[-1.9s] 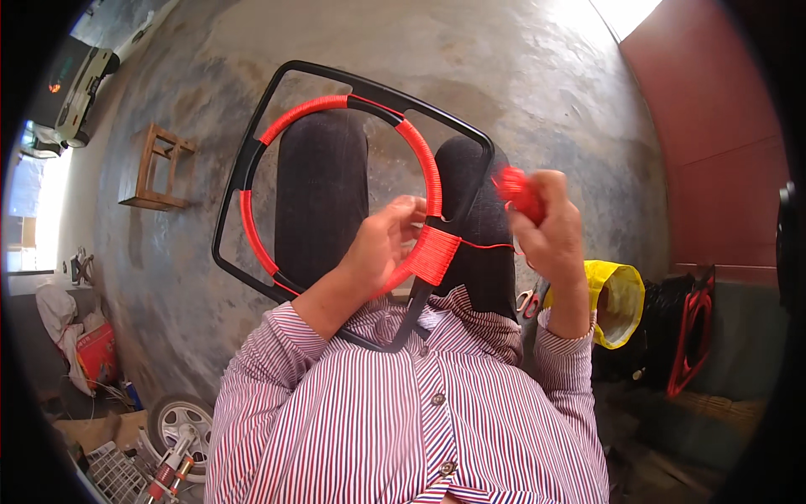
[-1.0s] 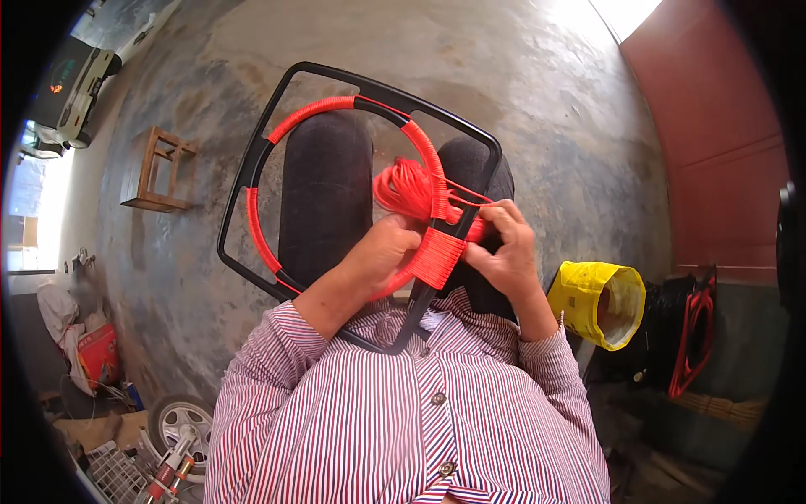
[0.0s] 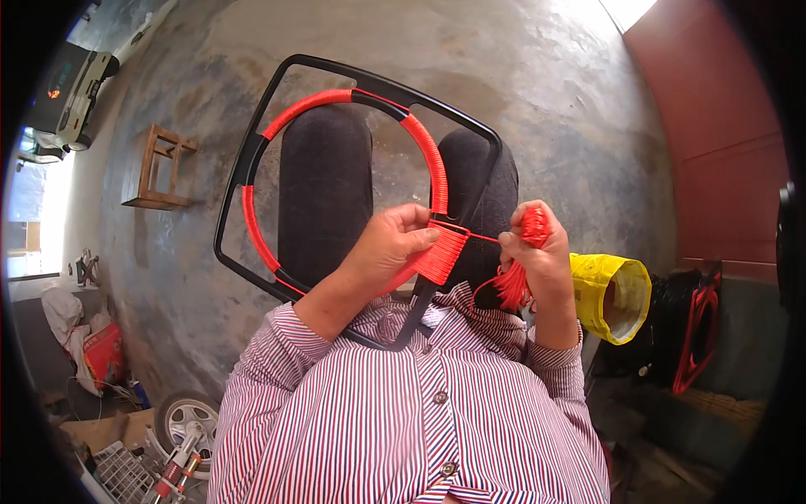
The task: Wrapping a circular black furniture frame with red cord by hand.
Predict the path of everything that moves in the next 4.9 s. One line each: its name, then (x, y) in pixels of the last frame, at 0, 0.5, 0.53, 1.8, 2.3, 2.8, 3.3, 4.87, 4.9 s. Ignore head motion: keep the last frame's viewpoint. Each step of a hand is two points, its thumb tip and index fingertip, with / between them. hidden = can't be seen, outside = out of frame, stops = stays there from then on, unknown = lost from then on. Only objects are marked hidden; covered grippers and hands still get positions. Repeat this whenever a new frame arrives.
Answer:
bundle of red cord: (523, 261) (578, 254) (587, 257) (486, 273) (441, 226) (477, 238) (603, 260) (551, 297) (549, 296)
left hand: (440, 230)/(445, 221) (435, 215)/(446, 209) (433, 212)/(445, 208) (416, 194)/(445, 216) (428, 236)/(431, 228) (408, 227)/(408, 193) (419, 196)/(435, 193) (425, 205)/(450, 202) (425, 204)/(450, 201)
right hand: (502, 237)/(516, 224) (581, 228)/(587, 218) (599, 230)/(603, 223) (493, 237)/(503, 178) (439, 229)/(441, 180) (507, 241)/(511, 234) (637, 247)/(627, 245) (553, 271)/(558, 276) (550, 272)/(554, 277)

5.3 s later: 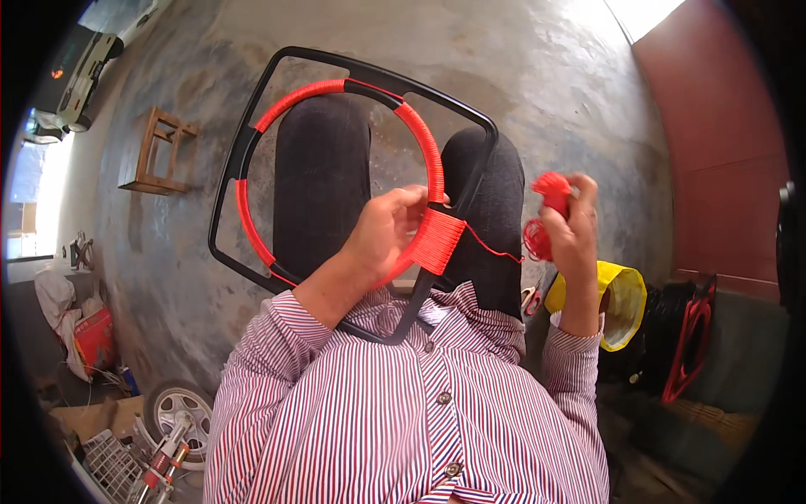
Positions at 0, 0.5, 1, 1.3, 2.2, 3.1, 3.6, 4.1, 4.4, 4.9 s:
bundle of red cord: (547, 214) (438, 166) (469, 203) (617, 288) (556, 286) (473, 226) (439, 189) (423, 202) (462, 204) (495, 223)
left hand: (413, 192)/(440, 190) (412, 213)/(421, 187) (431, 216)/(446, 205) (426, 208)/(440, 196) (434, 220)/(436, 214) (407, 183)/(442, 196) (392, 189)/(411, 185) (416, 205)/(430, 199) (410, 202)/(419, 193) (413, 197)/(420, 191)
right hand: (550, 207)/(562, 180) (492, 199)/(516, 174) (494, 235)/(501, 213) (654, 282)/(646, 264) (556, 272)/(564, 251) (472, 237)/(472, 210) (474, 214)/(482, 178) (435, 224)/(424, 183) (496, 204)/(477, 186) (517, 224)/(517, 208)

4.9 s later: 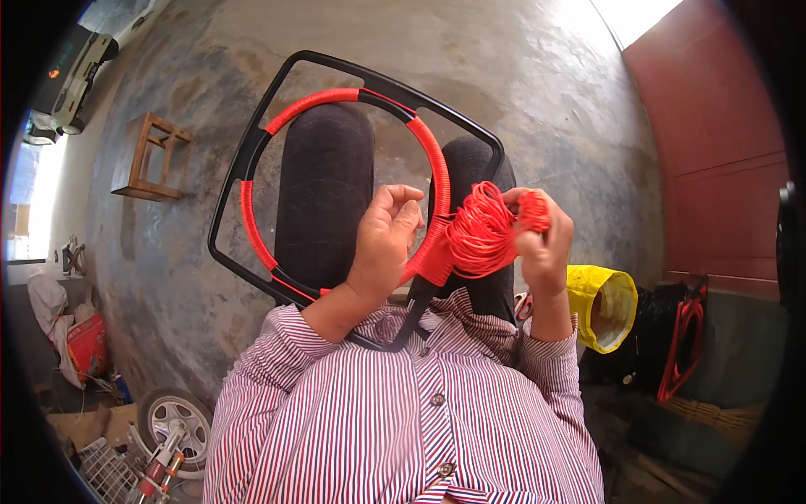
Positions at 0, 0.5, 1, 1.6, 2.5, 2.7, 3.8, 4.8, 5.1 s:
bundle of red cord: (494, 227) (471, 259) (463, 273) (553, 230) (510, 270) (511, 281) (580, 279) (432, 183) (430, 185)
left hand: (415, 203)/(421, 197) (440, 225)/(457, 194) (457, 259)/(461, 244) (429, 237)/(432, 224) (427, 218)/(449, 213) (427, 222)/(446, 214) (427, 204)/(449, 210) (421, 235)/(435, 196) (436, 234)/(450, 200)
right hand: (515, 228)/(514, 213) (494, 281)/(485, 242) (469, 284)/(478, 247) (585, 230)/(582, 217) (507, 241)/(510, 242) (506, 252)/(509, 254) (592, 266)/(586, 260) (472, 242)/(480, 216) (458, 247)/(461, 208)

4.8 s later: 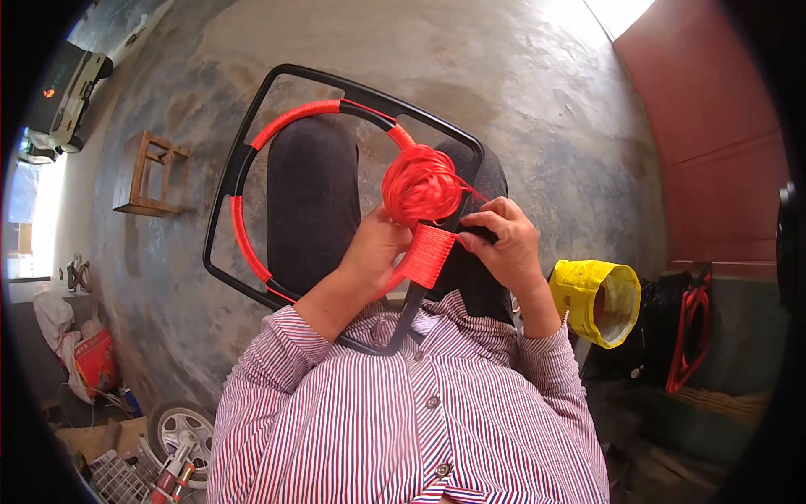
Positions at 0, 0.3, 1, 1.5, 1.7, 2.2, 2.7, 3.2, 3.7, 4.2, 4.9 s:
bundle of red cord: (421, 188) (418, 190) (596, 292) (501, 267) (508, 275) (658, 273) (475, 301) (459, 251) (455, 209) (574, 280) (523, 253)
left hand: (412, 240)/(425, 200) (426, 238)/(439, 203) (421, 222)/(431, 205) (428, 237)/(433, 221) (429, 236)/(431, 222) (411, 202)/(430, 208) (392, 192)/(441, 206) (404, 221)/(414, 204) (419, 248)/(414, 207) (401, 198)/(417, 196) (402, 210)/(435, 206)
right hand: (464, 244)/(472, 218) (450, 250)/(451, 211) (628, 263)/(607, 256) (487, 246)/(498, 230) (492, 255)/(505, 231) (683, 257)/(682, 264) (474, 308)/(467, 280) (491, 221)/(499, 188) (468, 219)/(477, 188) (597, 248)/(588, 246) (506, 235)/(510, 241)

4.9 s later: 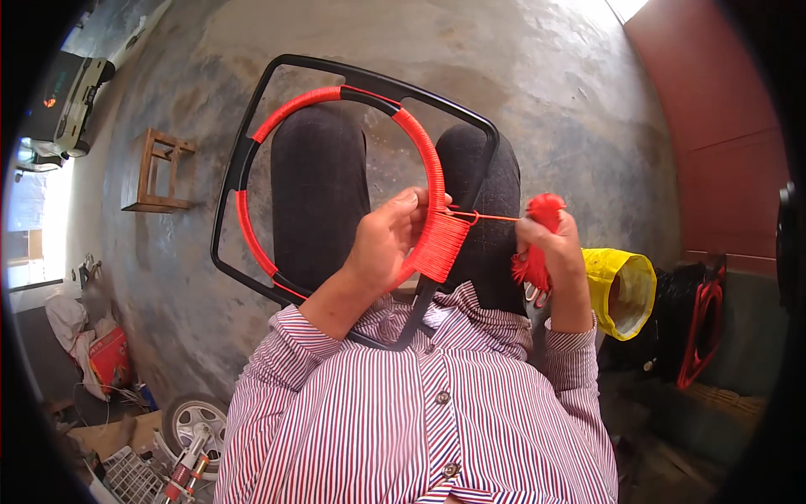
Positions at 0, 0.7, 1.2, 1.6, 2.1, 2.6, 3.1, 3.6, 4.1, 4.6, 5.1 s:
bundle of red cord: (538, 243) (541, 268) (544, 250) (445, 186) (411, 184) (548, 226) (581, 300) (514, 259) (519, 259) (524, 257) (500, 285)
left hand: (410, 199)/(446, 195) (427, 216)/(448, 202) (428, 212)/(448, 200) (413, 202)/(414, 168) (433, 225)/(450, 201) (427, 207)/(440, 191) (426, 207)/(443, 188) (419, 209)/(435, 205) (428, 219)/(439, 203) (425, 212)/(440, 202) (445, 222)/(448, 199)
right hand: (520, 225)/(524, 231) (530, 248)/(533, 251) (533, 224)/(538, 216) (438, 209)/(431, 187) (459, 235)/(468, 205) (604, 239)/(584, 211) (629, 243)/(601, 240) (488, 245)/(495, 229) (496, 240)/(501, 227) (508, 235)/(512, 221) (509, 272)/(509, 245)

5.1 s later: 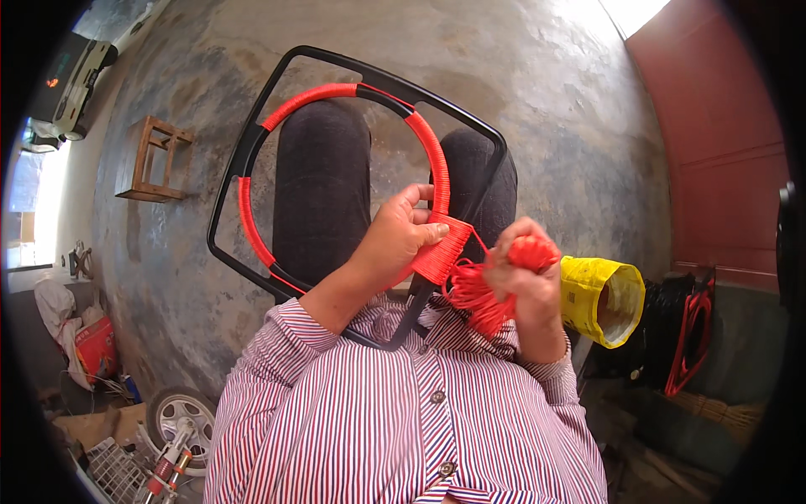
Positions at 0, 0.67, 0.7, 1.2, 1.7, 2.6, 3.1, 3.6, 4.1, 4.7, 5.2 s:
bundle of red cord: (497, 285) (630, 277) (614, 272) (478, 275) (421, 198) (621, 266) (529, 253) (532, 267) (529, 266) stops
left hand: (445, 223)/(448, 200) (419, 179)/(450, 190) (419, 177)/(451, 189) (427, 195)/(457, 207) (439, 244)/(442, 194) (410, 171)/(446, 174) (413, 191)/(447, 193) (427, 204)/(449, 199) stops
right hand: (507, 272)/(508, 247) (652, 280)/(652, 261) (630, 272)/(633, 238) (475, 240)/(473, 195) (437, 225)/(440, 176) (647, 252)/(640, 247) (518, 233)/(525, 232) (531, 240)/(534, 244) (526, 239)/(529, 240) (523, 240)/(527, 244) (522, 240)/(526, 245)

